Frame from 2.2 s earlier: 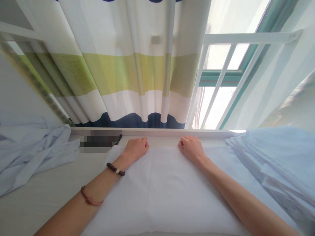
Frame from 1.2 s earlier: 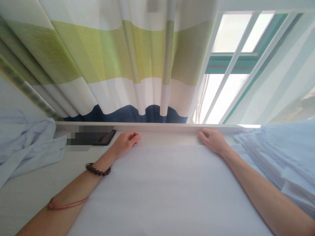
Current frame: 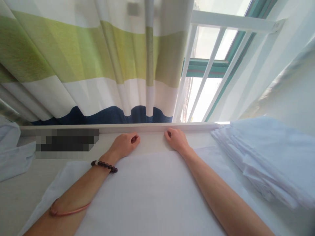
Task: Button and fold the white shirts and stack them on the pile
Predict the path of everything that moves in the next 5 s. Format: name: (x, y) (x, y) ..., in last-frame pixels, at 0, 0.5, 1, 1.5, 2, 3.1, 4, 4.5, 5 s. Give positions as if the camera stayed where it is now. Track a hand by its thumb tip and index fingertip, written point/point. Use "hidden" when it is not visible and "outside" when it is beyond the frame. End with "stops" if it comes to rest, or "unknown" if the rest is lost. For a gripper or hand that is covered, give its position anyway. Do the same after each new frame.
left hand: (139, 139)/(137, 142) (123, 144)/(121, 147) (132, 176)/(137, 162) (100, 180)/(103, 160) (94, 183)/(89, 163) (119, 198)/(126, 173) (147, 194)/(147, 167) (171, 210)/(173, 180) (152, 183)/(157, 163)
right hand: (167, 132)/(168, 137) (187, 131)/(189, 137) (177, 138)/(177, 142) (155, 166)/(150, 150) (166, 170)/(163, 151) (173, 203)/(168, 172) (190, 153)/(193, 138) (185, 166)/(186, 148) (206, 156)/(210, 146)

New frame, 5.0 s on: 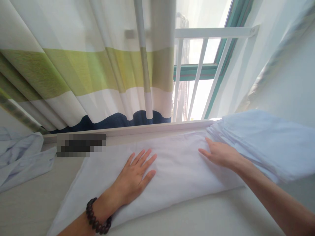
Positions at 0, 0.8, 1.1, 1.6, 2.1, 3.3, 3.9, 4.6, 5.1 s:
white shirt: (153, 176) (153, 176) (153, 178) (165, 171) (125, 181) (129, 183) (123, 189) (144, 169) (143, 165)
left hand: (153, 173)/(157, 157) (148, 176)/(151, 157) (147, 176)/(149, 158) (133, 185)/(140, 163) (116, 157)/(123, 157) (126, 150)/(123, 158) (130, 151)/(125, 157) (138, 149)/(137, 148) (132, 142)/(136, 143)
right hand: (200, 148)/(205, 140) (205, 143)/(203, 133) (201, 146)/(197, 150) (216, 132)/(214, 135) (167, 131)/(168, 133) (117, 223)/(115, 205) (174, 203)/(157, 183) (189, 175)/(176, 155) (193, 173)/(174, 162)

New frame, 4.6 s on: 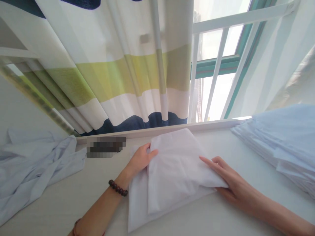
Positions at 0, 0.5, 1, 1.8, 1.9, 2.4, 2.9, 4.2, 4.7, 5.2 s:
white shirt: (172, 174) (171, 169) (165, 175) (170, 180) (170, 180) (167, 187) (167, 187) (183, 186) (179, 186) (181, 183)
left hand: (159, 150)/(157, 150) (152, 143)/(156, 144) (144, 144)/(144, 142) (140, 159)/(138, 140) (140, 156)/(141, 139) (151, 158)/(157, 149) (148, 164)/(152, 155) (173, 149)/(170, 145) (146, 161)/(154, 152) (154, 162)/(160, 153)
right hand: (218, 182)/(201, 158) (222, 179)/(199, 166) (217, 175)/(205, 154) (221, 177)/(203, 155) (218, 179)/(202, 159) (169, 222)/(153, 209) (186, 201)/(173, 183) (199, 158)/(195, 156) (206, 155)/(197, 148) (200, 154)/(191, 151)

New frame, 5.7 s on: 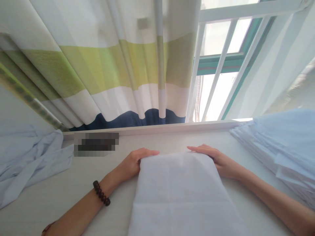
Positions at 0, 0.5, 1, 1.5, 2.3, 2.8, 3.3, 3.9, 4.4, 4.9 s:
left hand: (149, 161)/(158, 154) (147, 158)/(157, 152) (147, 158)/(156, 155) (147, 158)/(156, 157) (164, 169)/(166, 152) (165, 170)/(163, 149) (163, 170)/(160, 148) (158, 167)/(157, 157) (154, 185)/(157, 172) (156, 181)/(155, 183)
right hand: (200, 160)/(187, 150) (200, 159)/(188, 155) (203, 160)/(187, 156) (197, 177)/(183, 171) (198, 176)/(183, 170) (210, 176)/(191, 167) (185, 191)/(178, 162) (184, 159)/(183, 153) (193, 182)/(193, 175) (204, 183)/(197, 182)

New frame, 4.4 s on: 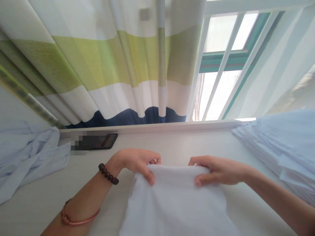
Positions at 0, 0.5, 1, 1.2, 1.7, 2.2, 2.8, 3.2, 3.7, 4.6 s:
white shirt: (177, 202) (185, 205) (182, 200) (182, 199) (181, 203) (180, 201) (179, 200) (178, 202) (173, 196) (178, 194)
left hand: (155, 186)/(158, 173) (157, 183)/(155, 184) (159, 151)/(158, 145) (155, 143)/(150, 144) (160, 145)/(157, 150) unknown
right hand: (195, 184)/(194, 176) (207, 185)/(198, 183) (204, 169)/(200, 170) (205, 165)/(200, 166) (206, 164)/(200, 164) (206, 164)/(199, 164) (203, 160)/(199, 163) (200, 160)/(197, 162) (199, 158)/(191, 150) (200, 152)/(205, 163)

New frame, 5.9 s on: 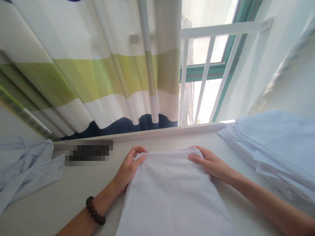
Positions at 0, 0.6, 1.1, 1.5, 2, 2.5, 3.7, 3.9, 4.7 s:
white shirt: (171, 193) (170, 192) (170, 192) (170, 192) (170, 192) (170, 192) (166, 170) (164, 168) (166, 166)
left hand: (145, 155)/(144, 152) (162, 179)/(160, 158) (163, 215)/(163, 180) (156, 176)/(156, 160) (156, 175)/(152, 157) (155, 194)/(161, 179) (153, 206)/(151, 204) (147, 200)/(148, 203) (145, 193)/(143, 197)
right hand: (189, 155)/(187, 154) (185, 179)/(181, 156) (189, 210)/(183, 172) (179, 176)/(180, 150) (176, 181)/(175, 152) (186, 209)/(178, 170) (206, 206)/(199, 204) (207, 195)/(200, 191) (208, 186)/(205, 188)

